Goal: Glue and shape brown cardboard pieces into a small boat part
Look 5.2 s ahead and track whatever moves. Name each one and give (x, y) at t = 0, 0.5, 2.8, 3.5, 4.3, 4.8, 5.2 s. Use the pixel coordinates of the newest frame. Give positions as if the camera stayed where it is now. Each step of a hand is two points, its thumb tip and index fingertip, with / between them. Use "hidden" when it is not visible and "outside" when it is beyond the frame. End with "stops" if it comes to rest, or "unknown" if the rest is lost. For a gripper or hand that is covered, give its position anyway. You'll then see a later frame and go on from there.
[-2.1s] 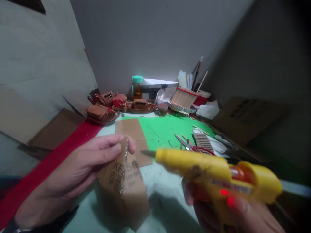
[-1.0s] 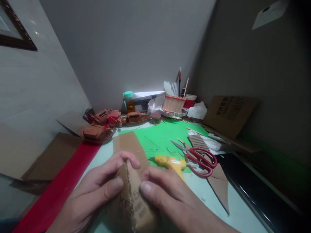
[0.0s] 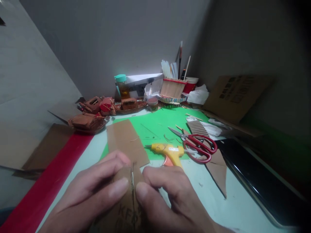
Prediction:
brown cardboard boat hull: (128, 206) (128, 207) (132, 232) (133, 223) (134, 220) (134, 217) (132, 217)
left hand: (131, 174)/(126, 197) (133, 174)/(122, 198) (138, 177)/(129, 195) (139, 173)/(126, 198) (148, 184)/(134, 191) (145, 179)/(137, 186) (142, 176)/(135, 178)
right hand: (138, 186)/(161, 204) (144, 190)/(168, 207) (134, 197)/outside (136, 230)/outside outside outside outside

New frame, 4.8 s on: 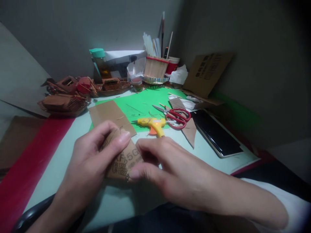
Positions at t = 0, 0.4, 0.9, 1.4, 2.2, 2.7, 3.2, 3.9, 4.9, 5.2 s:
brown cardboard boat hull: (123, 159) (122, 159) (114, 157) (116, 153) (117, 154) (117, 154) (117, 154) (117, 153) (120, 156) (121, 156)
left hand: (130, 133)/(124, 142) (128, 130)/(122, 135) (99, 116)/(111, 124) (116, 125)/(108, 135) (118, 124)/(122, 127) (119, 122)/(119, 127) (118, 123)/(119, 127) (117, 124)/(117, 128) (122, 125)/(122, 129) (122, 125)/(121, 130)
right hand: (131, 170)/(145, 173) (132, 169)/(143, 172) (129, 171)/(142, 171) (124, 156)/(144, 164) (124, 156)/(144, 165) (123, 155)/(142, 162) (122, 155)/(142, 163) (121, 153)/(143, 161) (132, 174)/(145, 174) (130, 172)/(142, 173)

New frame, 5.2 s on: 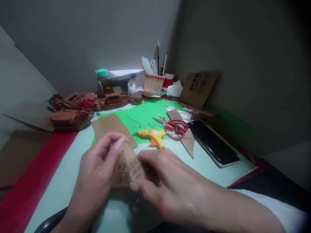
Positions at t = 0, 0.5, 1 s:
right hand: (135, 184)/(146, 184) (137, 189)/(145, 190) (147, 182)/(144, 190)

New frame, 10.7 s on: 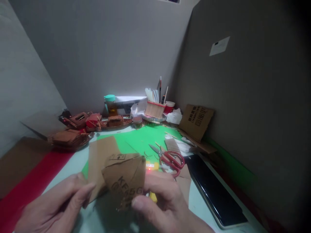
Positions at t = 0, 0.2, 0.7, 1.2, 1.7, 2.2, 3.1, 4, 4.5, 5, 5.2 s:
brown cardboard boat hull: (125, 180) (118, 178) (85, 199) (28, 196) outside (105, 219) (102, 219) (102, 221) (102, 216) stops
right hand: (132, 204)/(135, 206) (129, 204)/(128, 194) (102, 221)/(101, 222) (50, 215)/(49, 199) (117, 177)/(119, 186) (122, 181)/(127, 194) (124, 177)/(123, 176) (126, 178)/(127, 184) (129, 168)/(127, 170) (115, 200)/(109, 195) (117, 194)/(112, 193)

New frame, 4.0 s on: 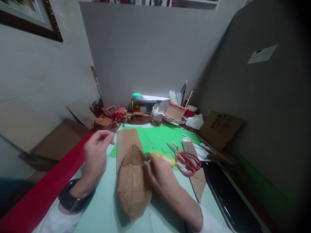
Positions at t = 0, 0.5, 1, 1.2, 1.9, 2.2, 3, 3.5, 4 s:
left hand: (114, 134)/(112, 134) (127, 143)/(126, 154) (143, 161)/(138, 179) (141, 158)/(144, 167) (145, 168)/(131, 178) (142, 169)/(132, 182) (138, 171)/(158, 159) (131, 163)/(153, 154) (137, 152)/(133, 162)
right hand: (148, 162)/(148, 167) (153, 155)/(151, 156) (145, 171)/(140, 168) (147, 168)/(142, 167) (142, 177)/(138, 166) (141, 178)/(136, 169) (156, 157)/(157, 163) (167, 146)/(165, 159) (162, 149)/(159, 159)

